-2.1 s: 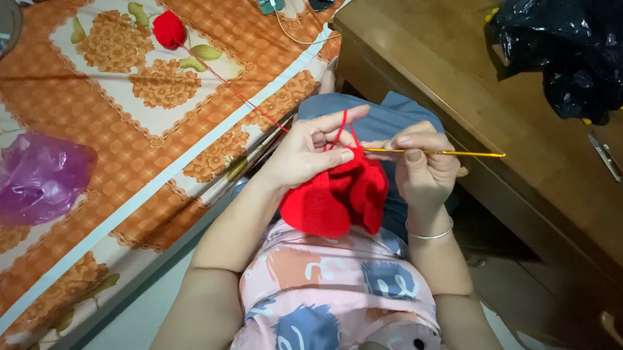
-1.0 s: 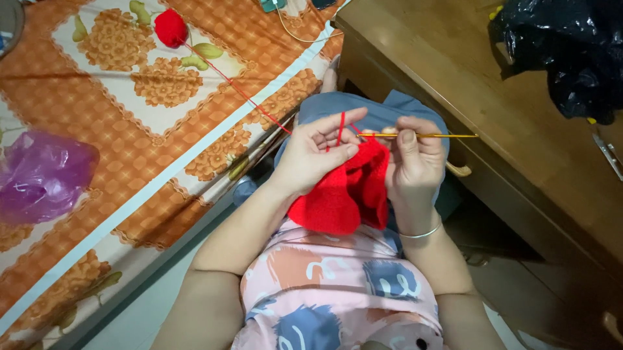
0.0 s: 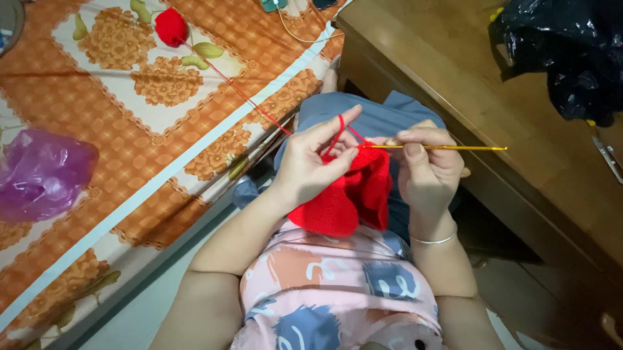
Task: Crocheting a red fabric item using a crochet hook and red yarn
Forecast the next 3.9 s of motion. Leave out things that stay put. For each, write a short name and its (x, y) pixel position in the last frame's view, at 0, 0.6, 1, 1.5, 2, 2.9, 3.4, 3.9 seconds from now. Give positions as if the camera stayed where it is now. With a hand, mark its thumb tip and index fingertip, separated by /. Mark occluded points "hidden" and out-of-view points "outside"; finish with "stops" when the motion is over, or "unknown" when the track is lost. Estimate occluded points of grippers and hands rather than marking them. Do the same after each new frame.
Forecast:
red crocheted fabric piece: (344, 196) (344, 198) (342, 195) (340, 192) (344, 189) (336, 198) (343, 168) (348, 171)
gold crochet hook: (433, 148) (406, 189) (423, 180) (428, 159) (416, 152) (426, 120) (430, 112) (428, 132)
left hand: (355, 152)/(354, 111) (356, 148)/(353, 105) (361, 148)/(361, 110) (355, 142)/(363, 118) (366, 140)/(368, 109) (336, 140)/(367, 98) (374, 123)/(377, 77) (370, 141)/(372, 94)
right hand: (409, 140)/(401, 137) (381, 160)/(372, 159) (398, 166)/(394, 162) (422, 152)/(412, 150) (391, 140)/(393, 134) (414, 117)/(412, 110) (414, 108)/(410, 103) (419, 128)/(418, 123)

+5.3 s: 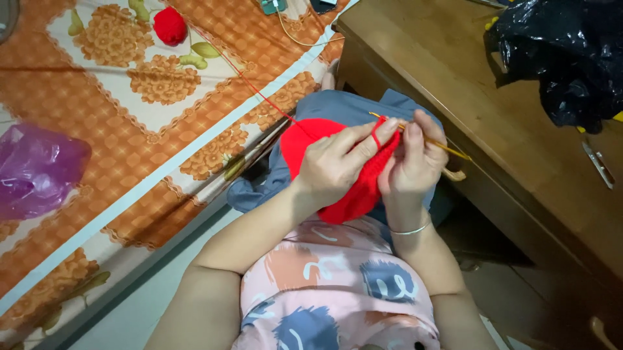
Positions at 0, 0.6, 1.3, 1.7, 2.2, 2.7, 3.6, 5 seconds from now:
red crocheted fabric piece: (354, 180) (355, 182) (345, 186) (344, 188) (345, 186) (351, 184) (355, 154) (349, 180)
gold crochet hook: (421, 136) (411, 135) (434, 166) (445, 165) (431, 138) (416, 135) (369, 84) (413, 117)
left hand: (379, 142)/(395, 129) (376, 143)/(374, 107) (372, 156)/(365, 112) (366, 162)/(379, 119) (370, 154)/(387, 117) (382, 146)/(389, 113) (326, 99)/(341, 92) (366, 125)/(380, 100)
right hand: (414, 130)/(420, 115) (417, 136)/(418, 122) (415, 159)/(412, 153) (427, 157)/(417, 150) (432, 134)/(422, 131) (410, 132)/(404, 122) (406, 192)/(418, 187) (381, 117)/(377, 115)

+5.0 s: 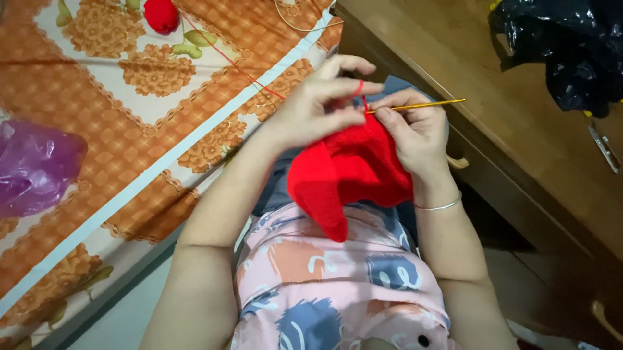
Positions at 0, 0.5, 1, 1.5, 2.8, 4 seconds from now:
red crocheted fabric piece: (349, 173) (353, 163) (345, 152) (333, 150) (338, 155) (342, 168)
gold crochet hook: (414, 106) (414, 89) (411, 87) (407, 86) (408, 93) (398, 106)
left hand: (365, 116)/(380, 89) (285, 63)/(283, 31) (299, 132)/(287, 130) (269, 126)/(268, 96) (288, 103)/(291, 116) (343, 122)/(349, 76)
right hand: (380, 107)/(377, 105) (387, 90)/(385, 92) (386, 86)/(385, 87) (380, 84)/(378, 81) (384, 91)/(383, 87) (379, 110)/(381, 108)

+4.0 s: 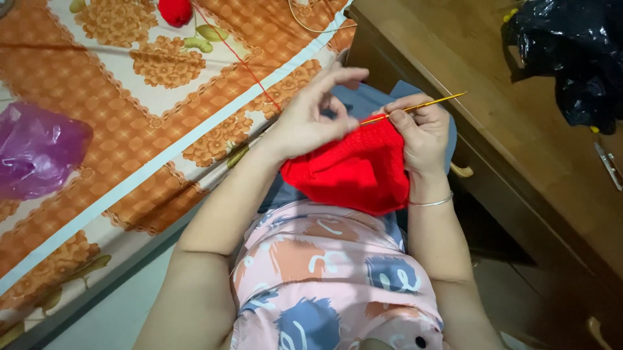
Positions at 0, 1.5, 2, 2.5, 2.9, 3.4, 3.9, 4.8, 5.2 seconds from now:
red crocheted fabric piece: (350, 167) (353, 173) (351, 176) (351, 177) (353, 173) (357, 179) (351, 199) (360, 198) (357, 198)
gold crochet hook: (411, 109) (415, 118) (415, 120) (418, 128) (425, 143) (429, 146) (434, 163) (424, 161) (436, 165)
left hand: (355, 122)/(365, 76) (386, 144)/(388, 99) (377, 145)/(379, 97) (376, 147)/(379, 99) (364, 128)/(367, 89) (394, 144)/(381, 72) (400, 152)/(403, 67) (393, 142)/(393, 91) (389, 149)/(388, 90)
right hand: (391, 112)/(393, 111) (389, 118)/(389, 113) (402, 119)/(395, 119) (404, 126)/(398, 123) (397, 135)/(394, 131) (411, 138)/(406, 128) (409, 152)/(410, 150) (408, 136)/(405, 140) (416, 155)/(419, 150)

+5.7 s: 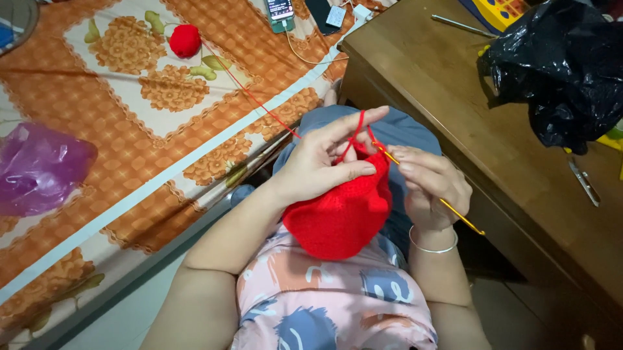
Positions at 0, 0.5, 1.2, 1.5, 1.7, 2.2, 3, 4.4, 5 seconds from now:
gold crochet hook: (428, 189) (436, 197) (452, 186) (450, 187) (435, 190) (441, 162) (444, 117) (427, 161) (420, 154)
left hand: (375, 170)/(378, 111) (373, 158)/(383, 116) (376, 156)/(396, 133) (384, 155)/(397, 127) (380, 154)/(393, 131) (375, 156)/(395, 138) (382, 166)/(397, 139) (391, 164)/(396, 124) (392, 173)/(396, 120)
right hand: (404, 182)/(399, 169) (406, 184)/(392, 173) (423, 174)/(403, 166) (418, 175)/(408, 165) (402, 172)/(392, 161) (406, 155)/(395, 151) (435, 116)/(418, 132) (417, 156)/(396, 159) (398, 155)/(395, 155)

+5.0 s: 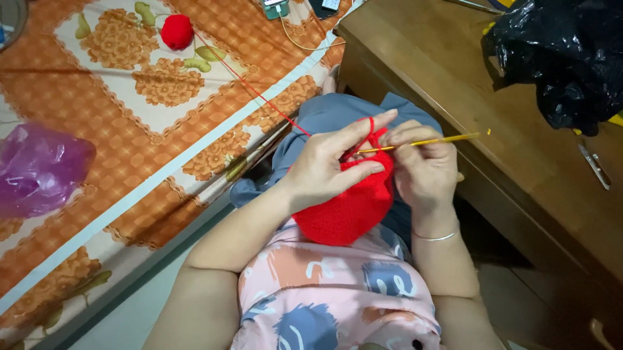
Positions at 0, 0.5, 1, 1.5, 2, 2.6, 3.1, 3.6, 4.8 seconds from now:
red crocheted fabric piece: (347, 199) (359, 193) (333, 194) (337, 196) (339, 197) (341, 196) (341, 198) (342, 196) (336, 193)
gold crochet hook: (421, 143) (436, 175) (421, 157) (437, 151) (451, 156) (452, 164) (443, 190) (409, 198) (433, 187)
left hand: (391, 165)/(393, 108) (379, 171)/(384, 122) (369, 160)/(392, 115) (371, 159)/(389, 118) (368, 161)/(387, 119) (367, 161)/(386, 119) (370, 163)/(389, 125) (372, 151)/(370, 102) (361, 154)/(379, 124)
right hand: (398, 145)/(395, 145) (399, 159)/(405, 161) (404, 150)/(404, 146) (413, 146)/(417, 137) (419, 154)/(420, 150) (414, 156)/(412, 157) (397, 166)/(398, 168) (384, 165)/(380, 169) (409, 177)/(402, 173)

